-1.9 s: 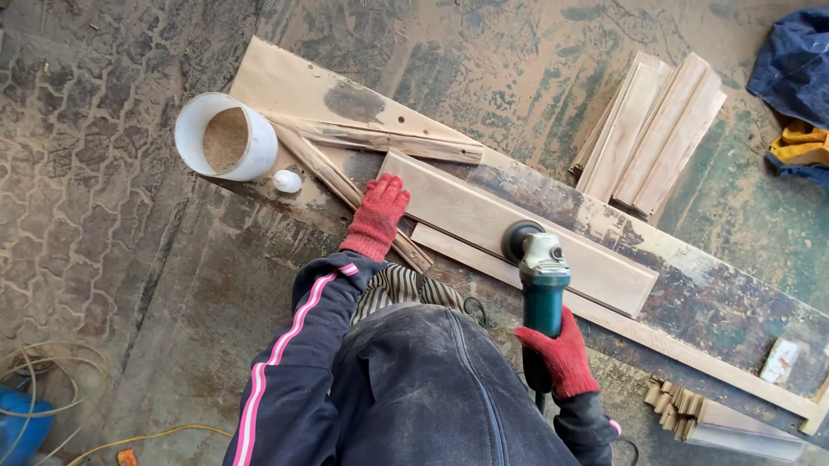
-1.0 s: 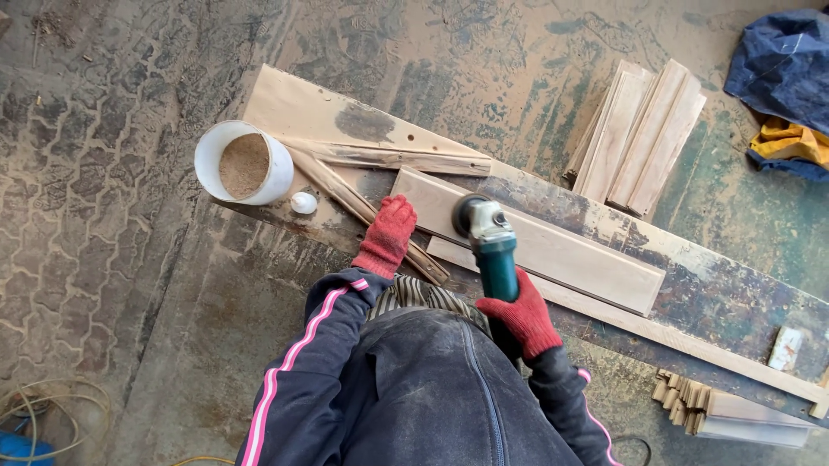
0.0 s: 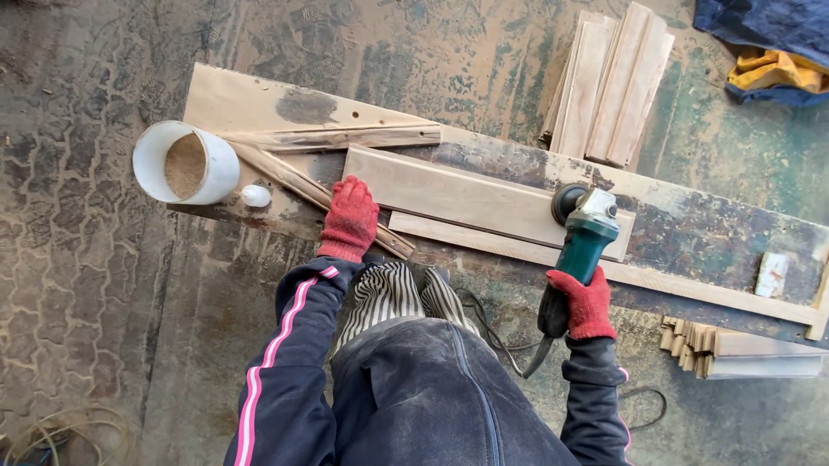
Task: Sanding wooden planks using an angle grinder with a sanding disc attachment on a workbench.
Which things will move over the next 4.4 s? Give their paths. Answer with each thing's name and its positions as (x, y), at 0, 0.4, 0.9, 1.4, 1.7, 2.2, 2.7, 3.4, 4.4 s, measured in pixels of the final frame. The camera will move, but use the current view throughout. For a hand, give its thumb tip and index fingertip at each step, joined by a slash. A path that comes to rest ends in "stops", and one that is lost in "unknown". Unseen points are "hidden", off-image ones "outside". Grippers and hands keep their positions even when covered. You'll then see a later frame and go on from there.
teal angle grinder with sanding disc: (586, 242) (471, 218) (453, 218) (384, 210) (395, 211) (392, 213) (434, 217) (475, 223) (516, 230)
left hand: (377, 201)/(373, 192) (381, 212)/(377, 198) (454, 248)/(434, 216) (413, 228)/(399, 213) (422, 226)/(410, 217) (420, 224)/(407, 217) (455, 229)/(443, 221) (499, 240)/(484, 227) (543, 248)/(525, 237)
right hand: (541, 269)/(570, 265) (435, 263)/(470, 245) (428, 254)/(454, 244) (365, 259)/(391, 228) (369, 261)/(402, 232) (375, 267)/(403, 239) (411, 265)/(439, 245) (449, 271)/(473, 254) (494, 282)/(513, 261)

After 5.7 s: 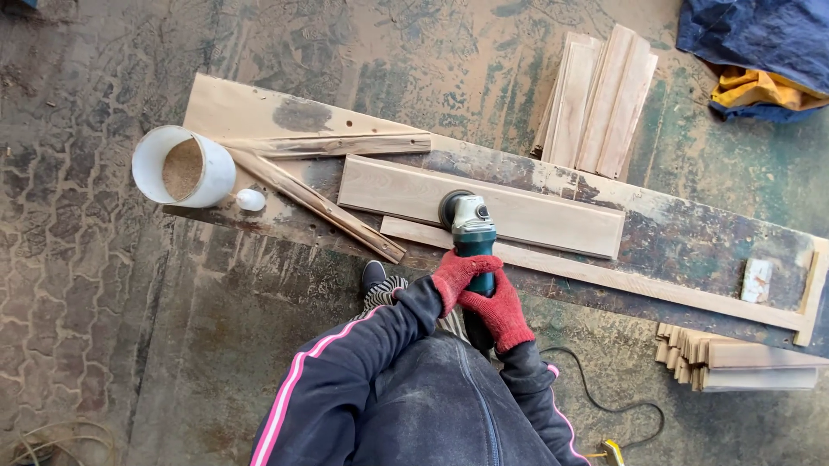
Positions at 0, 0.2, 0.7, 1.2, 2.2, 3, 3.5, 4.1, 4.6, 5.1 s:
teal angle grinder with sanding disc: (474, 246) (501, 249) (462, 244) (470, 240) (403, 228) (506, 224) (482, 227) (463, 227) (482, 246) (502, 254)
left hand: (502, 264)/(484, 254) (527, 270)/(512, 257) (493, 260)/(473, 251) (500, 254)/(481, 246) (431, 237)/(415, 234) (533, 240)/(512, 234) (514, 239)/(488, 235) (497, 240)/(477, 234) (521, 254)/(497, 247) (537, 261)/(514, 260)
right hand: (450, 295)/(475, 275) (474, 296)/(497, 280) (438, 295)/(464, 271) (451, 290)/(473, 269) (384, 281)/(410, 253) (490, 277)/(508, 257) (471, 278)/(488, 250) (447, 278)/(465, 244) (468, 299)/(482, 264) (484, 307)/(503, 280)

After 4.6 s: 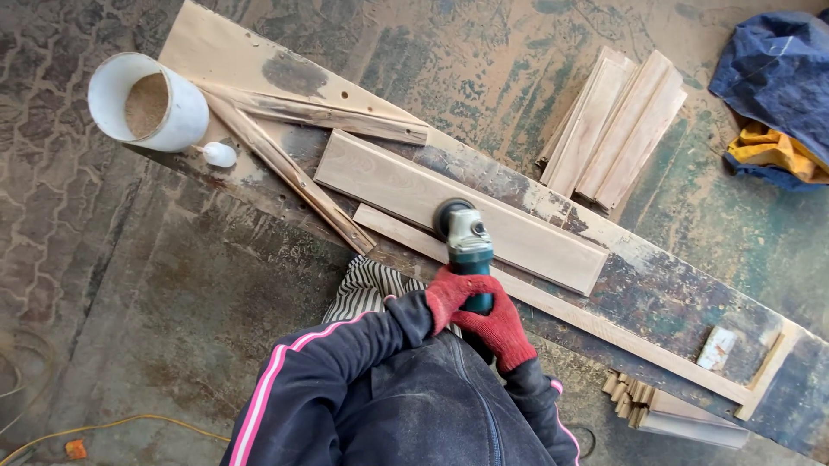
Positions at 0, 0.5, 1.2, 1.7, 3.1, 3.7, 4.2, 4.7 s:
teal angle grinder with sanding disc: (470, 263) (488, 276) (510, 265) (448, 236) (684, 350) (548, 283) (495, 254) (486, 248)
wide beveled wooden plank: (460, 212) (460, 212) (460, 212) (460, 212) (451, 207) (483, 223) stops
left hand: (508, 280)/(486, 267) (521, 294)/(500, 284) (530, 292)/(517, 274) (357, 221)/(365, 209) (605, 283)/(608, 263) (567, 308)/(566, 293) (504, 270)/(503, 263) (510, 265)/(499, 256)
right hand: (442, 314)/(465, 281) (457, 325)/(483, 301) (468, 312)/(498, 298) (409, 300)/(431, 266) (643, 395)/(645, 349) (513, 337)/(531, 313) (464, 304)/(483, 284) (445, 296)/(475, 280)

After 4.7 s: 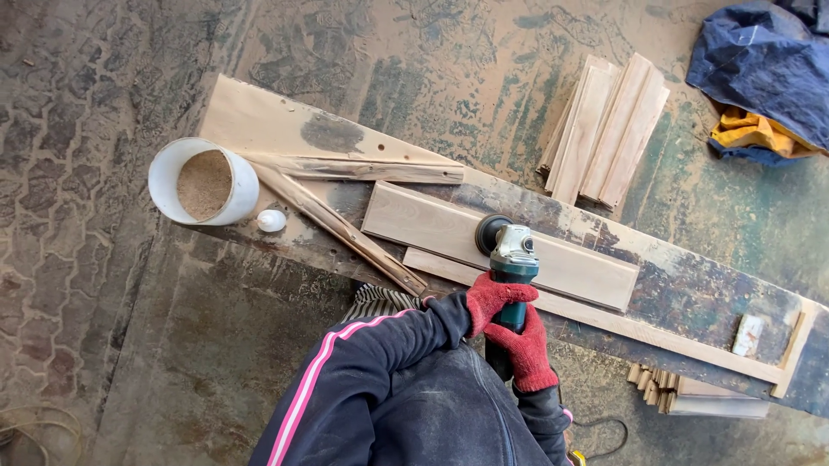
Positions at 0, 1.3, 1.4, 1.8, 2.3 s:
teal angle grinder with sanding disc: (512, 276) (447, 254) (469, 259) (555, 287) (522, 288)
left hand: (542, 293)/(523, 279) (471, 262)/(457, 255) (494, 269)/(478, 262) (582, 306)/(563, 290) (550, 304)/(530, 290)
right hand: (478, 331)/(503, 308) (429, 318)/(453, 282) (446, 319)/(471, 287) (520, 338)/(543, 318) (489, 343)/(514, 318)

